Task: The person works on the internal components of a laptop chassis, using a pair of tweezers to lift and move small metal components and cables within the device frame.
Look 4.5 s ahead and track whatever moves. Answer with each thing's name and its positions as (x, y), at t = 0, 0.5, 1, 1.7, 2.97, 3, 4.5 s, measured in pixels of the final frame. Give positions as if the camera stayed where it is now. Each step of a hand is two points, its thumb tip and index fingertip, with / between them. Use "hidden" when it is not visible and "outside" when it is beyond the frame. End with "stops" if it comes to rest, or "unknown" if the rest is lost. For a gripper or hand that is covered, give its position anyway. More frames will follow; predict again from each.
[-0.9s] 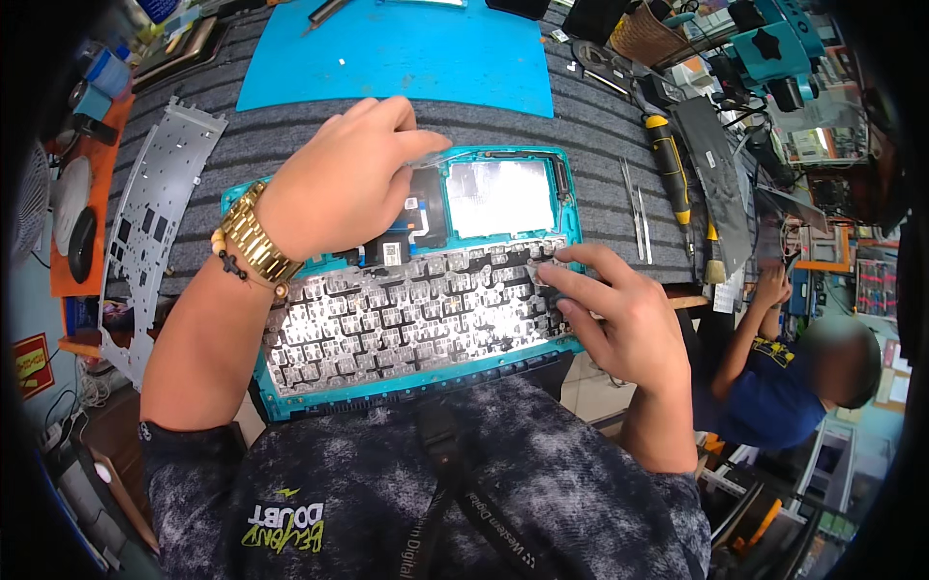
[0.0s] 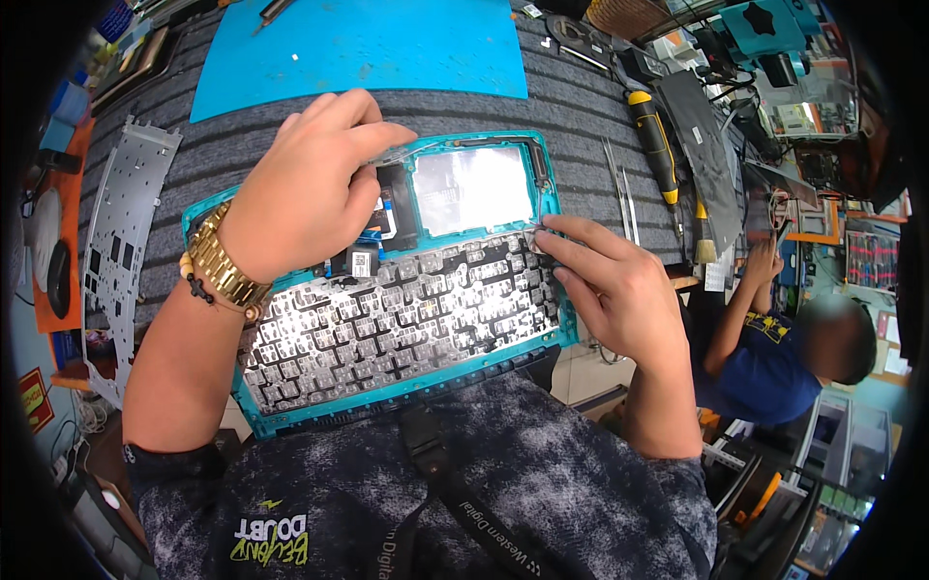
left hand: (360, 163)/(402, 139) (355, 164)/(406, 137) (376, 165)/(413, 138) (387, 163)/(412, 136) (397, 166)/(419, 134) (397, 166)/(419, 134) (398, 173)/(417, 136)
right hand: (565, 271)/(547, 240) (571, 272)/(545, 239) (563, 269)/(542, 237) (565, 264)/(545, 235) (549, 269)/(522, 209) (550, 269)/(523, 209) (521, 278)/(502, 246)

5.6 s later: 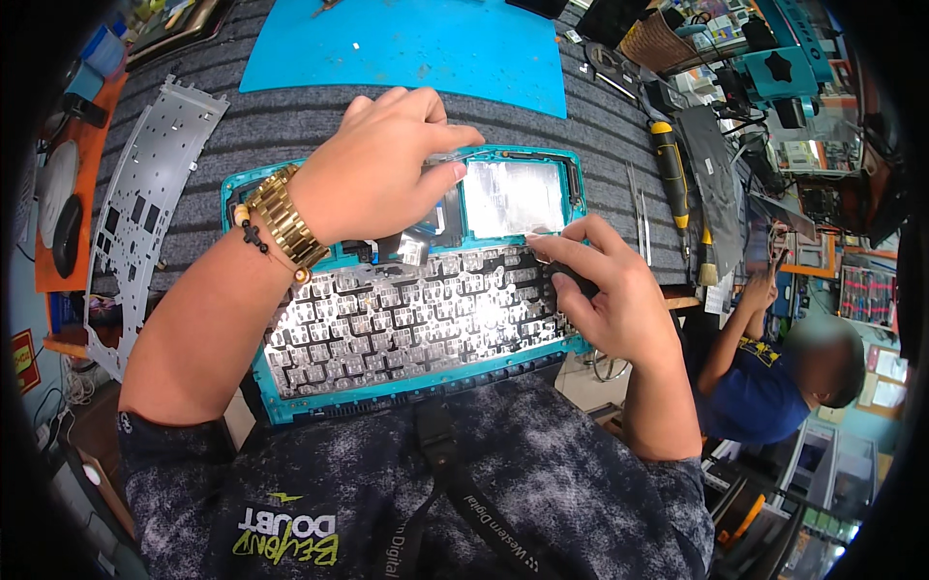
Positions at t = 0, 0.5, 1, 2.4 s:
small dark-handled metal tool: (563, 270) (557, 272) (558, 270) (557, 243)
right hand: (560, 280)/(539, 243) (554, 287)/(543, 256) (550, 287)/(528, 250) (551, 256)/(526, 207)

